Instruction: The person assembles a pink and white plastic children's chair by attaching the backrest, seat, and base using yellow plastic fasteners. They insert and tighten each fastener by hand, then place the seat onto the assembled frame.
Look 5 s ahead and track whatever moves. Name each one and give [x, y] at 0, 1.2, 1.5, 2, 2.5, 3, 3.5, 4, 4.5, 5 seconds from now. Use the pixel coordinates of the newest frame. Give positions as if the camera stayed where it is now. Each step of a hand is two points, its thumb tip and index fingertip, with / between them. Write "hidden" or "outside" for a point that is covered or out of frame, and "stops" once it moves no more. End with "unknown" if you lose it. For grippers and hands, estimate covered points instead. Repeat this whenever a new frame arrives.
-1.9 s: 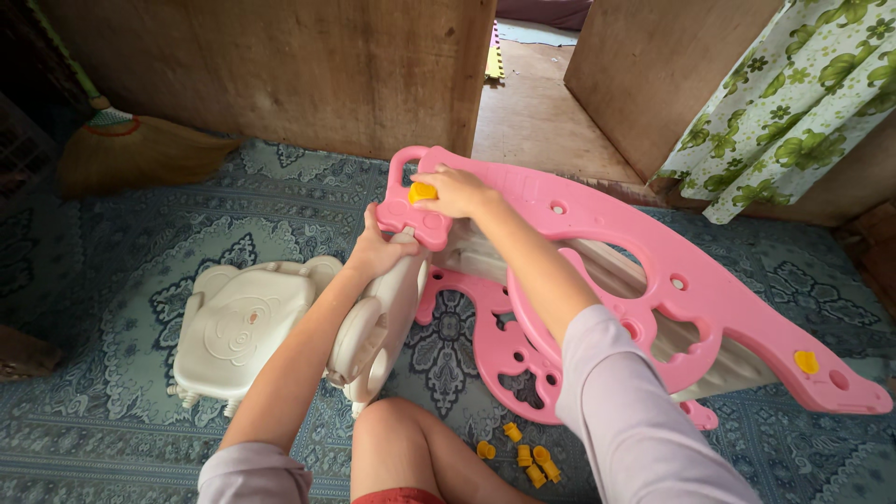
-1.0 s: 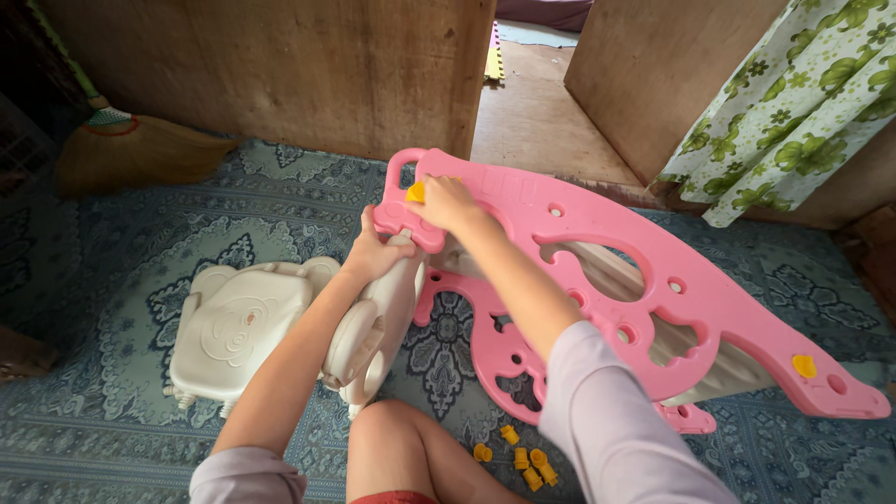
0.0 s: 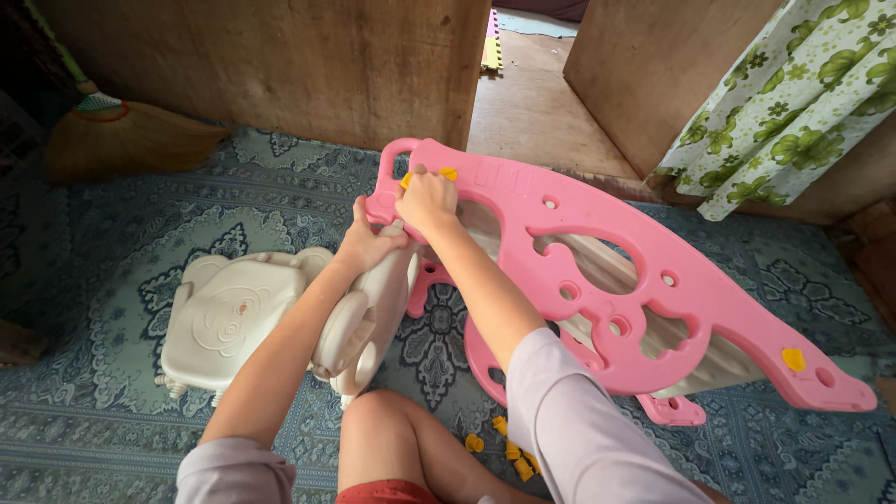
large yellow plastic nut: [406, 181] [409, 186] [407, 186] [408, 183] [407, 187] [403, 183] [403, 185] [398, 182] [414, 197] [414, 197]
pink and white rocking chair frame: [599, 287] [601, 286] [604, 285] [603, 288] [602, 288] [600, 287] [600, 285] [597, 287] [581, 286] [563, 294]
left hand: [403, 242]/[356, 194] [400, 244]/[356, 197] [403, 242]/[359, 195] [404, 242]/[358, 196] [400, 243]/[359, 197] [401, 243]/[358, 197] [402, 243]/[359, 196] [401, 242]/[358, 197] [400, 242]/[361, 197] [387, 271]/[373, 239]
right hand: [398, 188]/[419, 181] [403, 205]/[413, 174] [406, 204]/[405, 178] [402, 201]/[414, 179] [406, 203]/[409, 180] [401, 196]/[416, 174] [400, 196]/[411, 178] [394, 190]/[413, 173] [449, 211]/[451, 190] [550, 292]/[569, 253]

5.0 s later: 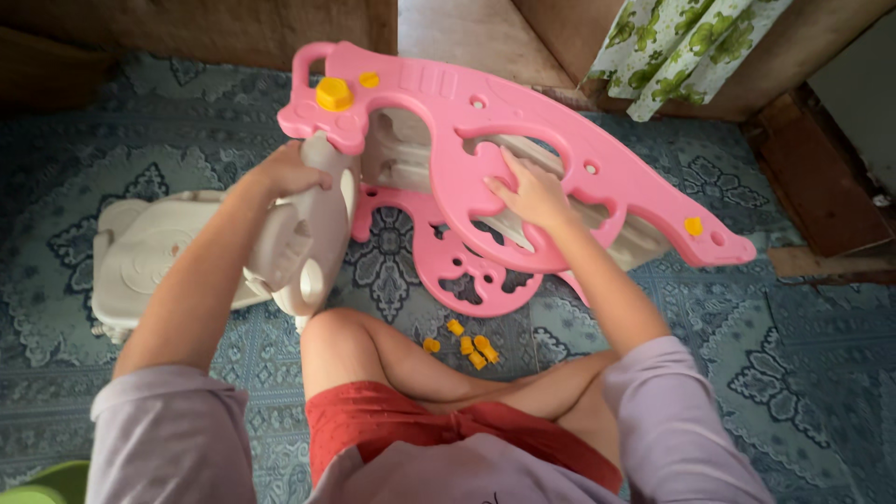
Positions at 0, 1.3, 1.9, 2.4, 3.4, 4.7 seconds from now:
pink and white rocking chair frame: [501, 189] [510, 187] [513, 200] [494, 197] [504, 222] [520, 232]
white bear-shaped backrest with ears: [311, 231] [296, 203] [321, 149] [312, 146] [334, 147] [334, 147]
white plastic seat: [157, 259] [157, 259] [157, 259] [157, 259] [157, 259] outside
left hand: [327, 186]/[308, 157] [287, 255]/[270, 227] [337, 88]/[308, 77] [323, 90]/[285, 57] [262, 134]/[259, 115] [247, 69]/[217, 2]
right hand: [488, 186]/[504, 148] [533, 220]/[514, 182] [527, 168]/[539, 145] [504, 260]/[502, 239] [506, 257]/[513, 241] [462, 116]/[462, 113]

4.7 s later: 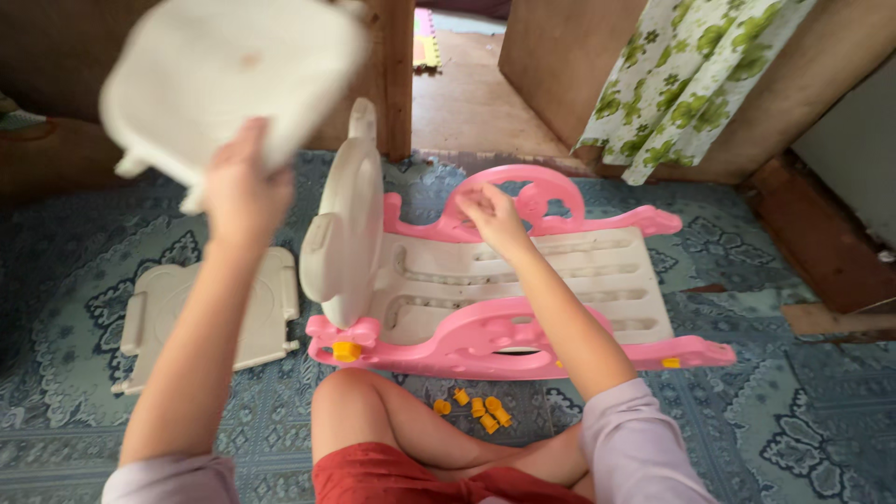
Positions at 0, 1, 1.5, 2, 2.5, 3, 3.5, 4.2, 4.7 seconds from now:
pink and white rocking chair frame: [504, 283] [504, 283] [504, 283] [504, 283] [511, 305] [503, 292] [487, 294] [474, 297] [479, 294]
white plastic seat: [235, 77] [541, 212] [561, 171] [548, 209] [541, 225] [573, 174] [573, 257] [546, 255] [551, 252]
left hand: [279, 167]/[261, 121] [487, 199]/[449, 180] [483, 212]/[479, 199] [485, 303]/[475, 278] [489, 335]/[478, 298] [456, 217]/[454, 220] [469, 196]/[458, 185] [482, 194]/[474, 178] [485, 196]/[478, 179]
right hand: [459, 198]/[459, 194] [593, 204]/[582, 191] [603, 188]/[623, 162] [586, 215]/[616, 179] [577, 228]/[609, 188] [620, 197]/[664, 156] [609, 228]/[612, 220] [584, 226]/[583, 206] [585, 222]/[589, 204]

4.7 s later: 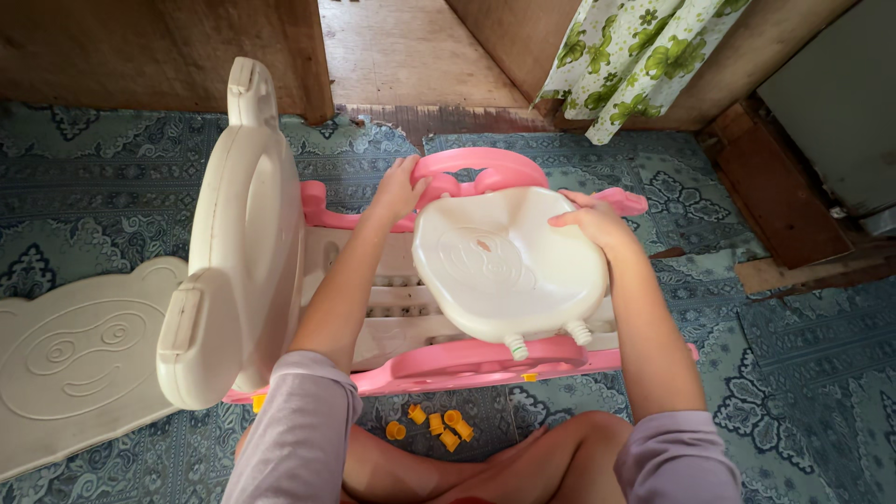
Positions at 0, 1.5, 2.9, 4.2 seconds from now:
pink and white rocking chair frame: [427, 301] [451, 304] stops
white plastic seat: [510, 263] [516, 317] [504, 299] [485, 295]
left hand: [426, 180]/[417, 157] [492, 340]/[475, 329] [492, 348]/[471, 337] [477, 338]/[457, 326]
right hand: [551, 222]/[555, 193] [541, 240]/[547, 232] [526, 245]/[542, 231] [508, 262]/[512, 253]

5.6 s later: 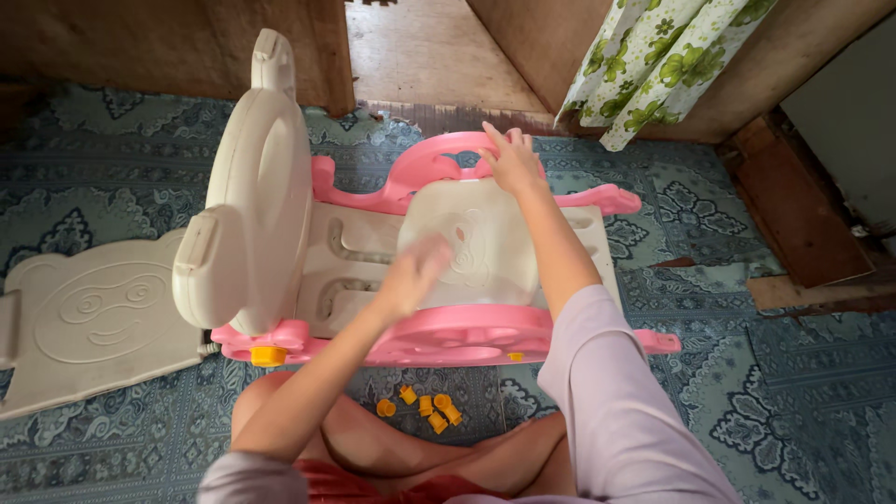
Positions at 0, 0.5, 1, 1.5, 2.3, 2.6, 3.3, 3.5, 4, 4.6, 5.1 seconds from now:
pink and white rocking chair frame: [455, 273] [447, 273] [454, 283] [463, 292] [452, 304] [450, 296] [451, 289] [452, 291] [446, 290] [452, 272] [451, 261]
left hand: [441, 260]/[436, 246] [487, 333]/[451, 314] [431, 335]/[408, 308] [432, 277]/[404, 269] [448, 175]/[400, 185] [452, 180]/[407, 186] [453, 173]/[413, 184] [454, 172]/[413, 180] [455, 234]/[426, 168] [450, 239]/[424, 173] [452, 225]/[423, 176]
right hand: [481, 154]/[487, 129] [470, 162]/[488, 134] [494, 259]/[479, 224] [502, 272]/[504, 243] [505, 156]/[510, 159] [504, 168]/[512, 172] [497, 189]/[514, 160] [501, 184]/[513, 158] [508, 173]/[515, 150] [493, 349]/[494, 293] [463, 455]/[430, 392]

